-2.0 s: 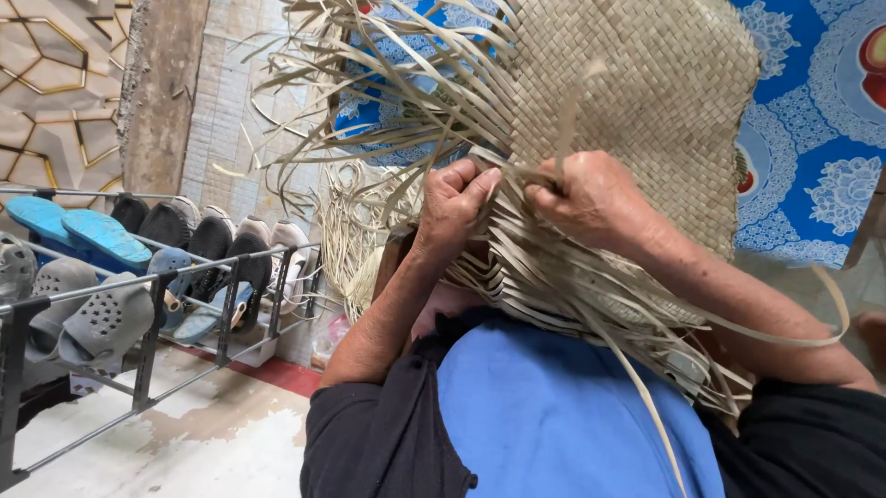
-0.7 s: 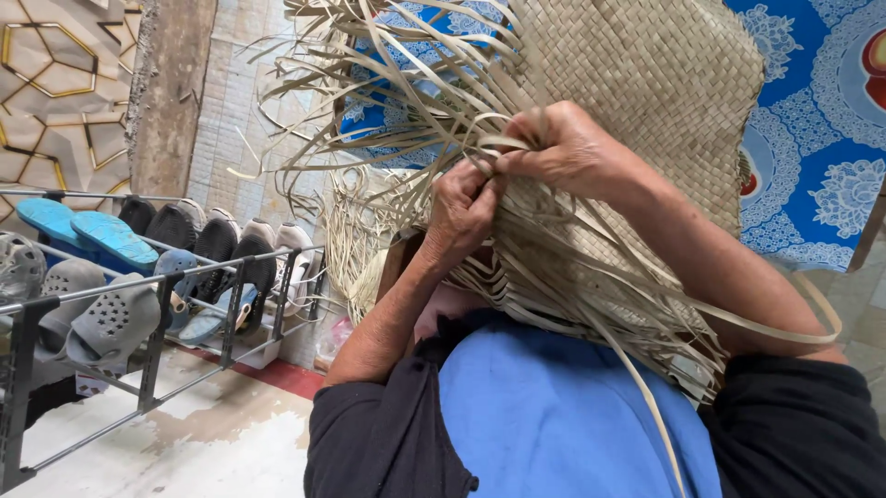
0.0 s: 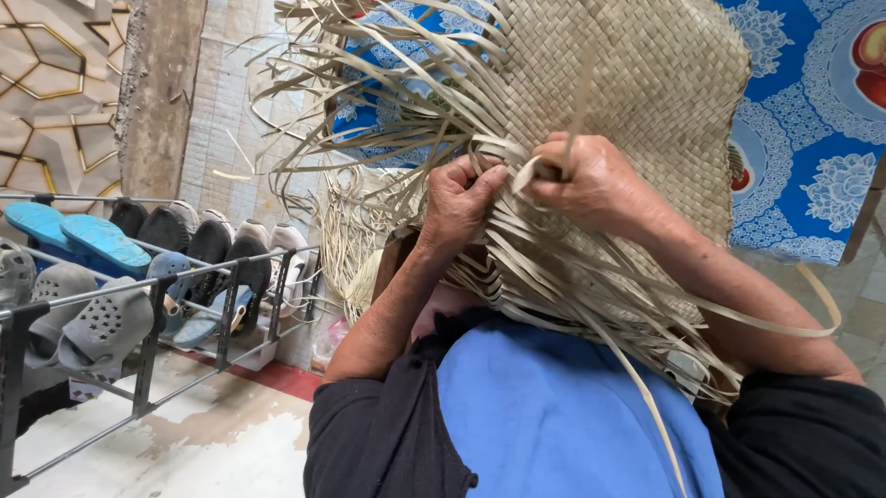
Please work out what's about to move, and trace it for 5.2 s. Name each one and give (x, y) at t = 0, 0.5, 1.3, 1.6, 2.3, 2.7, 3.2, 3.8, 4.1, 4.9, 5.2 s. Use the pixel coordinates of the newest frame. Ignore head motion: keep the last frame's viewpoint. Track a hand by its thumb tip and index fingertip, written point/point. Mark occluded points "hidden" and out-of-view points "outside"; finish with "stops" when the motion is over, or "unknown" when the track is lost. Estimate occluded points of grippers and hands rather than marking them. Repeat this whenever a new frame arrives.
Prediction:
partly woven straw mat with loose strips: (606, 136) (613, 138) (613, 135) (617, 137) (626, 154) (622, 146) (624, 153) (612, 162) (617, 159) (593, 141) (568, 153)
left hand: (508, 170)/(508, 171) (510, 174)/(506, 182) (507, 163)/(493, 192) (521, 166)/(512, 182) (527, 160)/(527, 168) (442, 79)/(449, 95) (511, 169)/(493, 193) (474, 153)/(461, 128) (497, 291)/(477, 315) (458, 244)/(458, 230) (427, 217)/(427, 221)
right hand: (527, 190)/(545, 187) (516, 163)/(516, 166) (524, 158)/(530, 174) (549, 193)/(569, 198) (548, 245)/(575, 198) (571, 236)/(579, 239) (558, 241)/(572, 242) (578, 251)/(583, 201) (575, 258)/(586, 239) (532, 314)/(538, 300) (522, 327)/(527, 312)

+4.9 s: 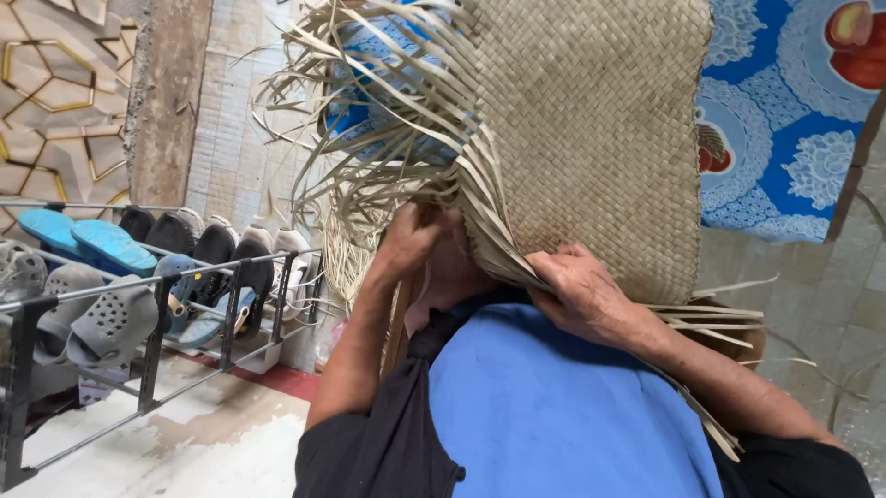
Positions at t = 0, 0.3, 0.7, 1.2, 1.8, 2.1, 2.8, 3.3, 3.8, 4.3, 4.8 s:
partly woven straw mat with loose strips: (581, 122) (556, 132) (554, 138) (606, 181) (642, 182) (642, 177) (631, 154) (620, 154) (633, 156) (608, 136) (601, 131)
left hand: (453, 229)/(454, 216) (420, 198)/(421, 203) (466, 169)/(449, 197) (507, 197)/(472, 220) (520, 188)/(518, 202) (539, 188)/(535, 197) (545, 161)/(528, 151) (525, 161)/(514, 163) (527, 158)/(515, 173) (485, 197)/(483, 191) (361, 142)/(355, 134)
right hand: (527, 295)/(533, 280) (518, 308)/(523, 293) (595, 207)/(595, 181) (733, 134)/(740, 106) (554, 227)/(557, 230) (542, 245)/(550, 250) (540, 186)/(540, 184) (523, 175)/(526, 168) (500, 205)/(504, 207) (523, 202)/(527, 210) (530, 208)/(527, 207)

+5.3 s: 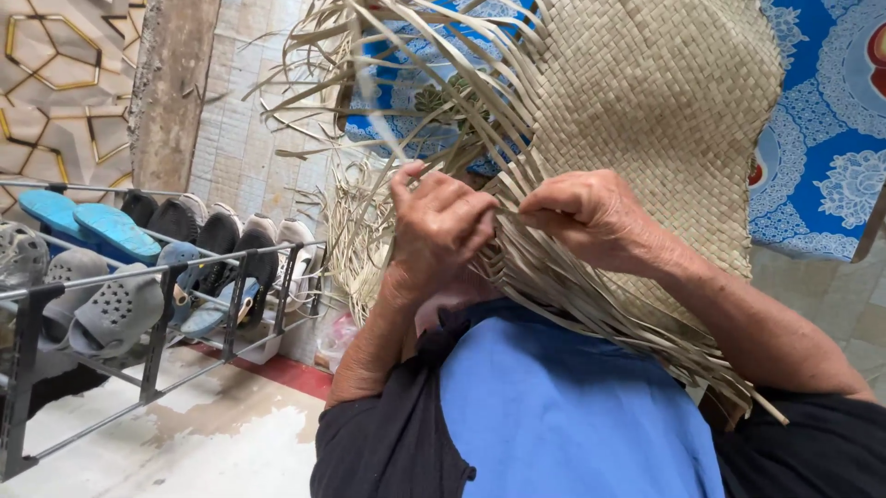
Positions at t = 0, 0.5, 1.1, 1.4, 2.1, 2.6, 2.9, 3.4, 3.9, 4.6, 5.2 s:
partly woven straw mat with loose strips: (637, 145) (637, 142) (633, 138) (631, 137) (612, 125) (592, 118) (607, 127) (674, 170) (728, 134) (685, 179) (668, 179)
left hand: (493, 207)/(492, 203) (285, 168)/(283, 157) (471, 187)/(463, 204) (435, 211)/(423, 233) (486, 153)/(468, 153) (474, 160)/(468, 171) (485, 165)/(479, 177) (473, 88)/(541, 104) outside (545, 192)/(530, 200) (525, 210)/(523, 209)
right hand: (525, 215)/(523, 218) (566, 215)/(562, 216) (484, 176)/(486, 179) (509, 138)/(507, 141) (563, 129)/(546, 91) outside (720, 10)/outside (864, 130)/(854, 99) outside (559, 213)/(629, 130) (596, 186)/(625, 132)

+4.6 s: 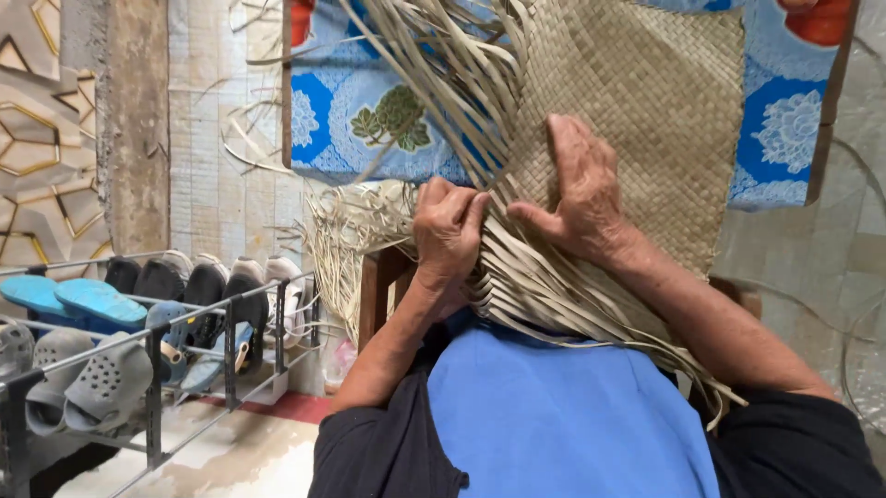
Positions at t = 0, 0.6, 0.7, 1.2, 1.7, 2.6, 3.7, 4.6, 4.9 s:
partly woven straw mat with loose strips: (616, 159) (603, 161) (603, 157) (604, 152) (602, 155) (605, 148) (600, 151) (595, 147) (591, 152)
left hand: (488, 195)/(477, 204) (476, 214)/(475, 213) (478, 214)/(476, 215) (453, 207)/(461, 212) (485, 203)/(475, 208) (491, 204)/(494, 195) (480, 183)/(479, 187) (476, 192)/(478, 196) (502, 249)/(498, 253)
right hand: (506, 212)/(554, 121) (538, 179)/(551, 124) (538, 180)/(553, 122) (543, 173)/(561, 121) (519, 218)/(521, 155) (510, 212)/(517, 169) (509, 191)/(506, 177) (491, 171)/(504, 154) (514, 183)/(522, 194)

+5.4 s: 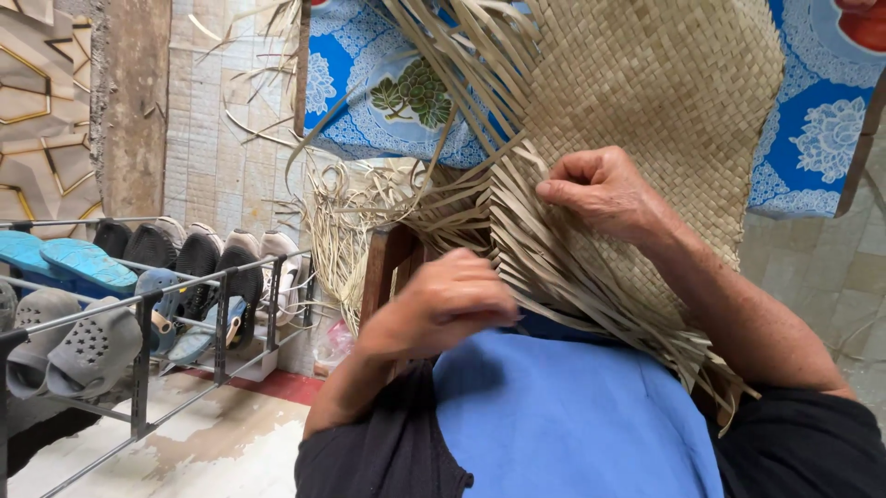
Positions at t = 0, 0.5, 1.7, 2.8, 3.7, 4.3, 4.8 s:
left hand: (508, 307)/(506, 316) (473, 159)/(469, 150) (492, 167)/(499, 171) (504, 171)/(505, 174) (510, 170)/(507, 180) (508, 169)/(504, 178) (514, 168)/(513, 171)
right hand: (538, 194)/(547, 201) (539, 175)/(547, 175) (508, 158)/(507, 153) (520, 205)/(522, 206) (509, 156)/(502, 156) (532, 190)/(557, 197) (546, 184)/(534, 180)

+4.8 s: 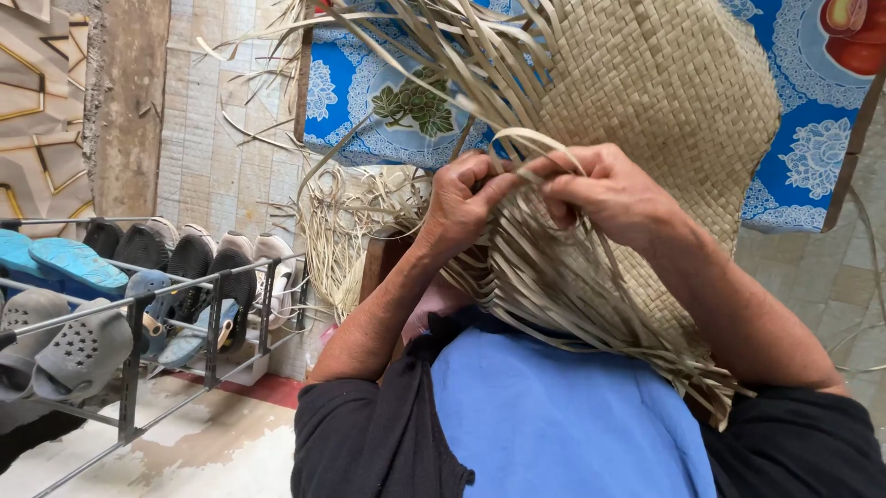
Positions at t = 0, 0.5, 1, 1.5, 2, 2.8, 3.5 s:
partly woven straw mat with loose strips: (637, 149) (641, 149) (638, 152) (637, 150) (636, 151) (634, 154) (654, 154)
left hand: (512, 177)/(511, 180) (520, 179)/(513, 188) (523, 170)/(519, 180) (522, 175)/(520, 172) (519, 161)/(520, 177) (526, 163)/(524, 171) (553, 149)/(521, 177)
right hand: (544, 194)/(531, 189) (517, 162)/(512, 158) (549, 185)/(558, 189) (550, 181)/(543, 173) (534, 161)/(544, 157) (542, 182)/(553, 185) (531, 253)/(576, 170)

